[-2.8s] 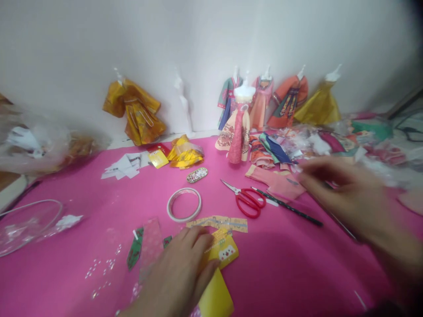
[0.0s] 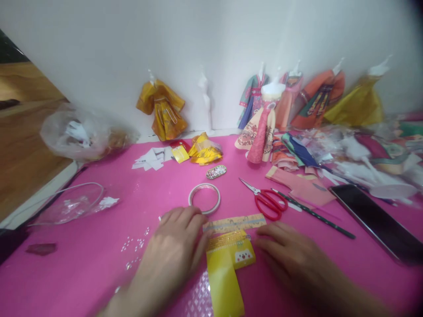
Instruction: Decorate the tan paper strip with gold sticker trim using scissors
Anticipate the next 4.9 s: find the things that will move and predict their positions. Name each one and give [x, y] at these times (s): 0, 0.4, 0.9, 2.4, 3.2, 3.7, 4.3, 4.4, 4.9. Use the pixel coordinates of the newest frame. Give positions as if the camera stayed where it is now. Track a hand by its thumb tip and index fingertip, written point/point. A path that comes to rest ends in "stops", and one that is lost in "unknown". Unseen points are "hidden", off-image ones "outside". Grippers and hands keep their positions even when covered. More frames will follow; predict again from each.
red-handled scissors: [265, 198] [265, 198] [265, 198] [265, 198] [265, 198] [265, 198] [266, 193] [276, 206] [289, 259]
yellow sticker sheet with gold trim: [228, 265] [224, 266] [223, 272] [245, 284] [254, 308] [253, 300] [240, 299] [237, 295] [226, 282]
left hand: [205, 229]/[205, 229] [175, 264]/[186, 236] [180, 270]/[195, 245] [261, 264]/[245, 269] [265, 286]/[249, 290] [264, 277]/[245, 282] [254, 277]/[238, 281] [252, 272]/[236, 277] [240, 258]/[230, 265]
right hand: [267, 245]/[254, 244] [255, 259]/[242, 249] [255, 265]/[242, 249] [261, 286]/[260, 269] [262, 283]/[265, 287] [270, 216]/[270, 222] [269, 201]/[269, 197] [278, 214]/[273, 200] [305, 270]/[276, 253]

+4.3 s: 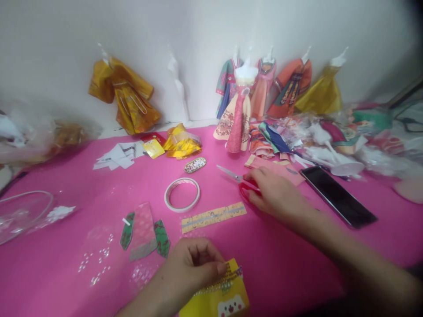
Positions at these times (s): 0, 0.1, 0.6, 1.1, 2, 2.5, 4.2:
red-handled scissors: [245, 183] [253, 195] [266, 244] [264, 249] [265, 252] [262, 252] [263, 225]
yellow sticker sheet with gold trim: [218, 296] [215, 293] [204, 283] [202, 281] [202, 282] [203, 280] [222, 269]
left hand: [232, 269]/[218, 276] [230, 265]/[215, 273] [218, 253]/[209, 262] [217, 250]/[210, 258] [217, 252]/[210, 260] [219, 249]/[210, 259] [218, 249]/[225, 249]
right hand: [248, 190]/[248, 186] [255, 202]/[250, 189] [280, 251]/[254, 241] [277, 252]/[254, 243] [281, 256]/[253, 250] [274, 253]/[255, 251] [273, 225]/[257, 223]

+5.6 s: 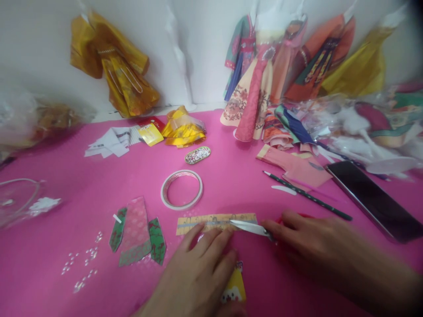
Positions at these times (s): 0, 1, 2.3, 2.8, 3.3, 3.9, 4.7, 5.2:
red-handled scissors: [274, 234] [272, 235] [272, 234] [279, 234] [288, 233] [283, 281] [283, 281] [294, 256]
yellow sticker sheet with gold trim: [233, 284] [233, 284] [233, 284] [233, 284] [229, 289] [236, 302] outside outside
left hand: [249, 305]/[237, 255] [249, 308]/[237, 258] [250, 304]/[238, 255] [244, 293]/[243, 262] [224, 303]/[233, 266] [235, 313]/[231, 257] [253, 309]/[232, 305] [248, 285]/[229, 291]

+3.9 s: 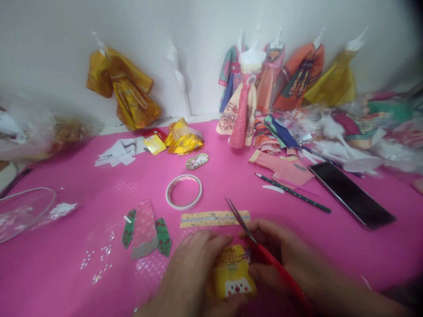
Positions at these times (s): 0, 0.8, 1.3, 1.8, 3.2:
red-handled scissors: [264, 253] [266, 256] [276, 238] hidden [273, 255]
yellow sticker sheet with gold trim: [231, 276] [230, 297] [222, 290] [214, 277] [215, 278]
left hand: [232, 293]/[227, 244] [244, 277]/[228, 282] [240, 260]/[226, 271] [228, 244]/[219, 254] [229, 247]/[222, 257]
right hand: [246, 276]/[237, 249] [247, 292]/[242, 253] [259, 254]/[253, 234] unknown

